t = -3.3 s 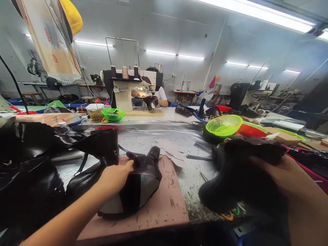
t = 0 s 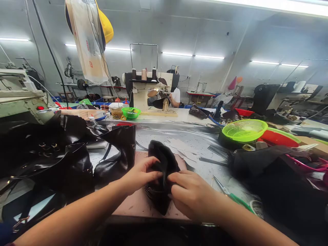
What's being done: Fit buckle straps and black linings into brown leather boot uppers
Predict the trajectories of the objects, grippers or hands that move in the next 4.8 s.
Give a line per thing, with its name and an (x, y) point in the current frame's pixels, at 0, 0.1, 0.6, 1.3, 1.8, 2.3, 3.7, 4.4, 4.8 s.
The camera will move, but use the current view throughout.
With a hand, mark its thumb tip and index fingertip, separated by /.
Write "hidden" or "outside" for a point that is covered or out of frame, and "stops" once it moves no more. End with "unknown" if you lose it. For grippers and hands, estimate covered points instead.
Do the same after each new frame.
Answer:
brown leather boot upper with gold buckle: (160, 190) (161, 189) (160, 185) (160, 186) (164, 195) (164, 202) (174, 213) (182, 202) (189, 200)
black fabric boot lining: (163, 162) (165, 160) (163, 151) (164, 151) (163, 157) (165, 160) (171, 177) (178, 164) (181, 160)
left hand: (163, 173)/(162, 167) (161, 169)/(156, 168) (158, 169)/(156, 163) (161, 166)/(158, 165) (151, 178)/(148, 180) (153, 178)/(153, 177) (162, 185)/(167, 184) (169, 167)/(169, 167) (180, 165)/(175, 161)
right hand: (173, 193)/(176, 200) (171, 185)/(176, 188) (165, 166)/(173, 167) (168, 167)/(175, 168) (167, 171)/(176, 172) (165, 172)/(176, 175) (177, 181)/(187, 184) (191, 170)/(203, 172) (189, 158)/(197, 163)

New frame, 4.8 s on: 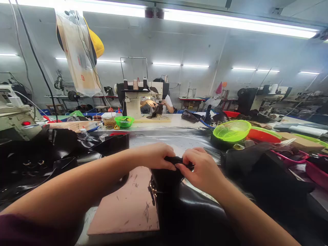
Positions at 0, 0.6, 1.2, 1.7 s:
brown leather boot upper with gold buckle: (182, 205) (182, 201) (190, 197) (171, 195)
black fabric boot lining: (173, 166) (172, 165) (169, 162) (161, 178)
left hand: (172, 171)/(167, 167) (168, 171)/(167, 172) (176, 174)/(170, 179) (161, 198)/(168, 201)
right hand: (180, 163)/(188, 167) (174, 167)/(183, 170) (178, 173)/(181, 168) (176, 201)/(176, 199)

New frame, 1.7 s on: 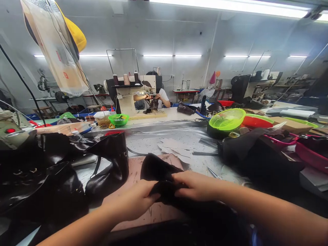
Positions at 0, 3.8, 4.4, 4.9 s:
brown leather boot upper with gold buckle: (172, 190) (162, 197) (158, 199) (159, 198)
left hand: (162, 195)/(169, 197) (138, 208)/(149, 203) (135, 212)/(143, 204) (137, 213)/(147, 208)

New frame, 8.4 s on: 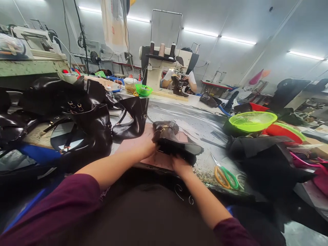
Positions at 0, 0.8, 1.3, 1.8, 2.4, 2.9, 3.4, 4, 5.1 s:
brown leather boot upper with gold buckle: (172, 140) (186, 130) (185, 135) (172, 133) (176, 137) (177, 138) (163, 130) (171, 130) (174, 132)
black fabric boot lining: (174, 150) (181, 134) (183, 136) (173, 138) (176, 136) (177, 136) (159, 142) (169, 148) (174, 146)
left hand: (158, 147)/(160, 144) (166, 111)/(167, 111) (183, 112)/(178, 112) (177, 118)/(174, 114) (163, 132)/(167, 125) (163, 131)/(166, 124) (152, 134)/(148, 128) (161, 152)/(162, 149) (174, 171)/(177, 158)
right hand: (173, 162)/(169, 155) (187, 129)/(183, 128) (192, 114)/(192, 113) (173, 147)/(173, 142) (187, 128)/(184, 125) (194, 131)/(189, 132) (163, 153)/(163, 140) (173, 158)/(174, 155) (182, 157)/(179, 154)

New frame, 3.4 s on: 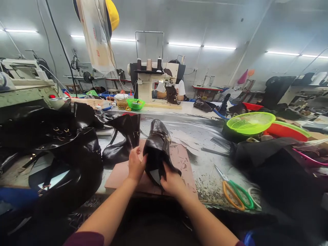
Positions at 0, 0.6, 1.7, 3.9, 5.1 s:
brown leather boot upper with gold buckle: (159, 149) (169, 147) (172, 148) (179, 158) (179, 161)
black fabric boot lining: (156, 164) (169, 169) (174, 166) (172, 169) (170, 172)
left hand: (148, 155)/(143, 149) (161, 176)/(161, 171) (178, 199)/(179, 181) (182, 182)/(179, 164) (175, 186)/(179, 173)
right hand: (162, 178)/(161, 160) (175, 182)/(176, 177) (185, 179)/(182, 174) (184, 172)/(177, 166) (186, 178)/(179, 171)

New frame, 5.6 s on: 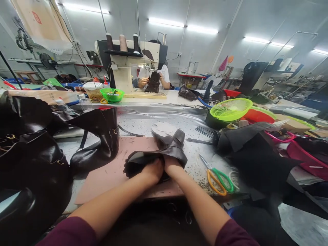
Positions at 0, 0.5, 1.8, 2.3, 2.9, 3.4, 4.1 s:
brown leather boot upper with gold buckle: (161, 154) (161, 158) (158, 149) (154, 155) (154, 157) (153, 158) (155, 156)
black fabric boot lining: (151, 165) (152, 169) (160, 166) (157, 171) (158, 173) (156, 171) (159, 171)
left hand: (161, 167)/(165, 163) (150, 177)/(156, 174) (165, 179)/(160, 167) (143, 173)/(147, 166) (143, 172)/(149, 169) (152, 200)/(153, 181) (150, 207)/(162, 184)
right hand: (157, 157)/(156, 154) (161, 172)/(156, 169) (153, 150)/(149, 150) (156, 179)/(148, 171) (162, 184)/(152, 176) (165, 189)/(156, 180) (175, 201)/(161, 196)

